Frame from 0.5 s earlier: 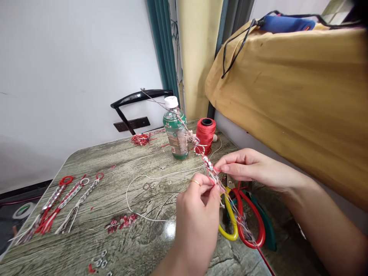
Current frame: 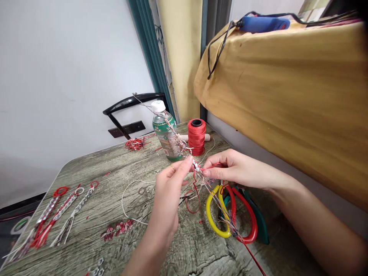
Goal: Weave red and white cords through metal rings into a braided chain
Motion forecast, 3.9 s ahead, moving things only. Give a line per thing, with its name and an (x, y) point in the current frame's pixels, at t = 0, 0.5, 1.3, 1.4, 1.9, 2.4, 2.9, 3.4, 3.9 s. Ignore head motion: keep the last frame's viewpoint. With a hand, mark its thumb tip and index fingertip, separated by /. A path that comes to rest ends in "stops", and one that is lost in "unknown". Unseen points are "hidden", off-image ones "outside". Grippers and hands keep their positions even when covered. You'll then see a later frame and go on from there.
left hand: (191, 160)/(196, 162) (198, 164)/(199, 164) (199, 164)/(202, 163) (198, 163)/(200, 163) (201, 169)/(201, 167) (185, 156)/(197, 162) (198, 173)/(193, 167) (196, 176)/(196, 174) (199, 178)/(196, 177)
right hand: (205, 175)/(209, 183) (202, 180)/(211, 188) (204, 182)/(215, 188) (204, 181)/(216, 188) (207, 184)/(217, 189) (209, 169)/(225, 181) (208, 170)/(201, 170) (204, 177)/(201, 179) (204, 174)/(204, 178)

